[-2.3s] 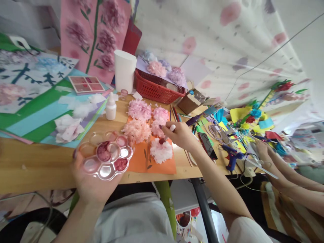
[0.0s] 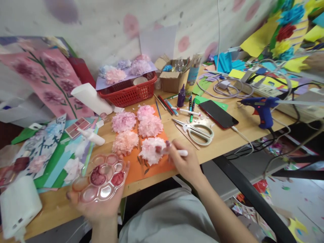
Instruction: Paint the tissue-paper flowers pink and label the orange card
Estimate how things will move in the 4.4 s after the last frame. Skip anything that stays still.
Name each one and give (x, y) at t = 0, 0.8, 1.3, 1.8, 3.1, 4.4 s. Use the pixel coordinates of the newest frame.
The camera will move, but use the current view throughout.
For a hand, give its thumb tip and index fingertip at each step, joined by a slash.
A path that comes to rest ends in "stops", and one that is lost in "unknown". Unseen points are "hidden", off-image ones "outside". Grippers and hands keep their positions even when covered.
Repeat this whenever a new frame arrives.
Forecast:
clear flower-shaped paint palette: (100, 178) (100, 175) (99, 175) hidden (86, 179) (89, 188)
white-handled makeup brush: (172, 151) (167, 138) (168, 145) (161, 186) (155, 173) (124, 189)
left hand: (67, 183)/(94, 168) (67, 179)/(99, 160) (69, 179)/(99, 162) unknown
right hand: (167, 144)/(173, 159) (159, 135)/(164, 149) (164, 134)/(169, 149) (154, 184)/(162, 191) (148, 164)/(152, 178) (122, 178)/(123, 203)

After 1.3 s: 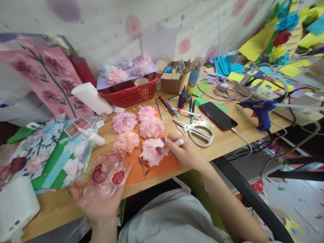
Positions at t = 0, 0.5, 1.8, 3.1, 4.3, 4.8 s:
clear flower-shaped paint palette: (101, 175) hidden (88, 180) (91, 189) hidden hidden
white-handled makeup brush: (170, 146) (164, 187) (157, 173) (127, 190) hidden (175, 143)
right hand: (166, 135)/(171, 150) (157, 185)/(165, 191) (150, 164)/(154, 178) (126, 178)/(125, 204) unknown

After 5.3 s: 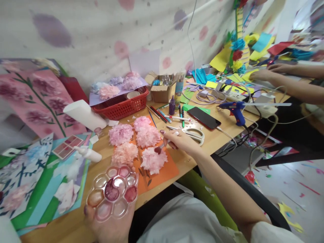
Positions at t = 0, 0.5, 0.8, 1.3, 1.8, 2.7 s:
clear flower-shaped paint palette: (113, 192) (105, 199) (102, 198) (106, 198) (95, 210) (91, 208)
white-handled makeup brush: (167, 142) (153, 141) (151, 138) (151, 147) (129, 203) (133, 141)
left hand: (89, 201)/(109, 193) (86, 207)/(101, 199) (86, 208)/(99, 194) (90, 204)/(105, 183) (77, 221)/(95, 198) (72, 222)/(88, 210)
right hand: (159, 137)/(167, 151) (142, 134)/(155, 144) (139, 137)/(153, 147) (146, 143)/(147, 143) (124, 195)/(131, 186) (122, 140)/(134, 144)

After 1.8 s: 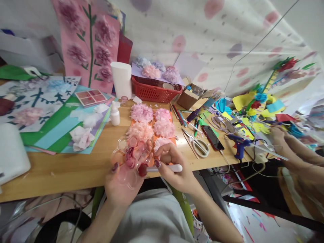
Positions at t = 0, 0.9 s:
clear flower-shaped paint palette: (131, 161) (122, 158)
white-handled makeup brush: (160, 169) (161, 125)
left hand: (116, 161)/(131, 152) (105, 161)/(118, 159)
right hand: (161, 160)/(162, 157) (152, 118)/(160, 127)

